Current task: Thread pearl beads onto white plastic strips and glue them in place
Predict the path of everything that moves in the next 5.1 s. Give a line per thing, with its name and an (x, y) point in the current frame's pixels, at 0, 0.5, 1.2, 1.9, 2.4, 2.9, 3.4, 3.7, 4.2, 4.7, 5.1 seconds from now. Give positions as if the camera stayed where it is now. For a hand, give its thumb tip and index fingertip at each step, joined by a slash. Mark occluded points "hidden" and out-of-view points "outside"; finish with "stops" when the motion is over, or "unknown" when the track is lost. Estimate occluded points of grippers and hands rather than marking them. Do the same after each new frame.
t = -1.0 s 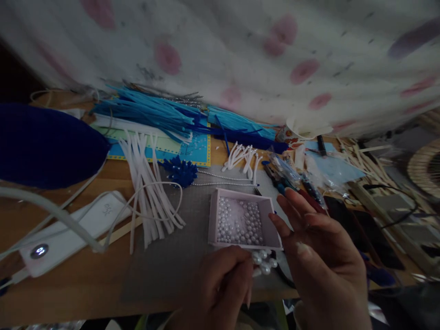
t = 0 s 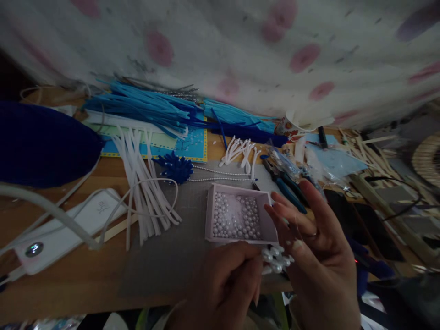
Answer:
white strip threaded with pearl beads: (274, 259) (281, 270) (275, 274) (273, 276) (272, 280) (269, 279) (270, 278) (271, 279) (268, 280) (271, 281) (267, 277)
left hand: (258, 257)/(262, 278) (259, 269)/(269, 280) (252, 272)/(262, 265) (250, 278)/(261, 267) (251, 277)/(266, 300) (247, 277)/(264, 297) (250, 277)/(265, 276) (249, 279)/(264, 274) (251, 278)/(269, 299) (252, 280)/(269, 297) (247, 275)/(259, 285)
right hand: (290, 231)/(305, 186) (303, 259)/(303, 189) (287, 257)/(272, 195) (287, 260)/(267, 198) (288, 271)/(268, 205) (279, 268)/(260, 211) (286, 268)/(250, 210) (286, 272)/(250, 212) (292, 273)/(258, 211) (298, 258)/(293, 231) (314, 256)/(316, 231)

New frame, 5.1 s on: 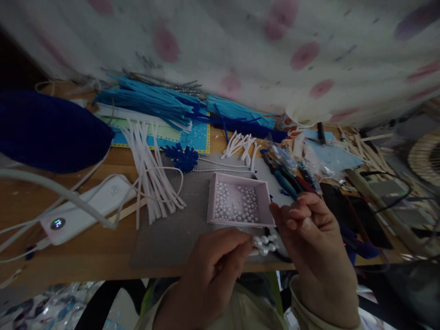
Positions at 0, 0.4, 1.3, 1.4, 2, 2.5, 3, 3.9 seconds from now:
white strip threaded with pearl beads: (262, 245) (246, 229) (275, 254) (278, 256) (290, 269) (287, 285) (283, 284) outside
left hand: (245, 243)/(255, 252) (239, 226)/(242, 246) (283, 262)/(272, 262) (288, 266)/(275, 264) (304, 277)/(283, 272) (307, 293)/(285, 270) (293, 288)/(280, 266) (309, 307)/(321, 317)
right hand: (300, 217)/(303, 201) (345, 185)/(350, 185) (356, 210)/(319, 222) (346, 210)/(315, 215) (316, 220)/(314, 223) (350, 230)/(321, 234) (312, 211)/(313, 206) (363, 311)/(344, 305)

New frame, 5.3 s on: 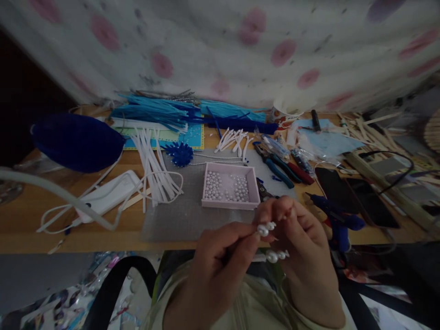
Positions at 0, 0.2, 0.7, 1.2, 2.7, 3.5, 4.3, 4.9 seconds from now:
white strip threaded with pearl beads: (265, 241) (253, 233) (260, 234) (271, 242) (280, 260) (282, 263) (278, 269) (265, 283)
left hand: (259, 232)/(275, 240) (246, 225)/(264, 237) (249, 227)/(257, 248) (261, 235)/(261, 256) (271, 250)/(273, 276) (272, 256)/(270, 282) (263, 262)/(268, 287) (250, 273)/(250, 306)
right hand: (282, 210)/(277, 219) (295, 194)/(296, 222) (284, 214)/(287, 214) (267, 232)/(285, 224) (299, 245)/(289, 234) (296, 258)/(292, 238) (288, 260)/(292, 256) (277, 267)/(278, 264)

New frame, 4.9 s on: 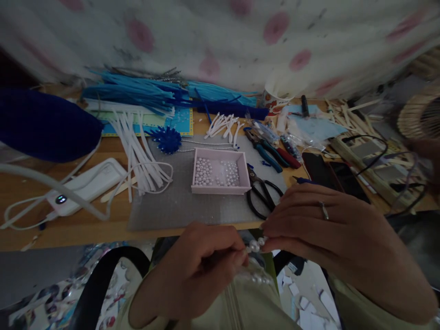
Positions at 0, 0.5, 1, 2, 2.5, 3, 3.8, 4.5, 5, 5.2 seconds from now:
white strip threaded with pearl beads: (254, 258) (246, 260) (244, 253) (248, 248) (248, 243) (251, 241) (253, 241) (257, 245) stops
left hand: (240, 250)/(240, 280) (236, 251)/(234, 278) (236, 246)/(235, 270) (240, 234)/(238, 262) (239, 230)/(236, 259) (243, 230)/(241, 258) (246, 227)/(248, 262) (249, 232)/(245, 258) stops
right hand: (266, 242)/(267, 240) (253, 243)/(257, 244) (248, 248)/(253, 242) (259, 240)/(255, 232) (256, 234)/(253, 225) (260, 237)/(246, 226) (269, 231)/(263, 216) (270, 244)/(264, 221) (266, 245)/(260, 221) (265, 248)/(262, 221)

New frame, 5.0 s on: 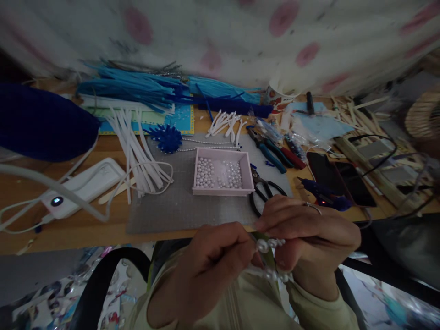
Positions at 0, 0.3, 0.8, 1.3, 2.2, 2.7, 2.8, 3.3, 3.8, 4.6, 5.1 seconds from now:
white strip threaded with pearl beads: (265, 258) (267, 258) (264, 255) (258, 234) (258, 226) (248, 215) (246, 217) (250, 213) (263, 236) (260, 239) (257, 237)
blue hot glue gun: (327, 195) (327, 195) (327, 195) (327, 195) (327, 195) (327, 195) (327, 195) (422, 182) hidden hidden hidden
left hand: (256, 241)/(250, 274) (256, 240)/(253, 274) (255, 238)/(253, 269) (249, 221)/(249, 247) (253, 215)/(262, 234) (242, 205)/(243, 219) (241, 207)/(242, 221) (249, 203)/(247, 220) (258, 221)/(262, 244) (253, 225)/(259, 248) (251, 224)/(259, 246)
right hand: (278, 264)/(271, 235) (276, 267)/(272, 236) (277, 254)/(272, 230) (259, 220)/(262, 217) (266, 201)/(263, 199) (374, 222)/(366, 216) (334, 218)/(328, 216) (325, 213)/(324, 215) (345, 284)/(340, 288) (342, 288)/(337, 292) unknown

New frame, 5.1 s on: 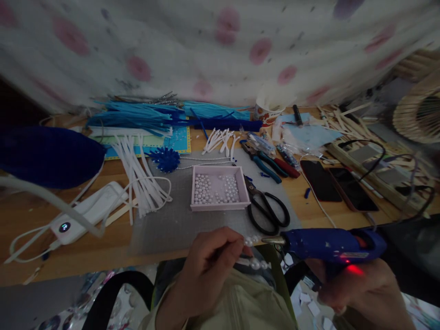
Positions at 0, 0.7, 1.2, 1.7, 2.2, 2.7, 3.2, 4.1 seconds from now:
white strip threaded with pearl beads: (250, 251) (251, 252) (245, 244) (257, 249) (268, 275) (267, 274) (263, 267) (261, 266)
blue hot glue gun: (334, 248) (327, 246) (328, 198) (324, 200) stops
left hand: (243, 238)/(253, 261) (242, 239)/(256, 260) (239, 233)/(245, 254) (254, 236)/(257, 258) (260, 262)/(269, 289) (258, 255)/(267, 283) (254, 251)/(263, 277) (253, 248)/(261, 273)

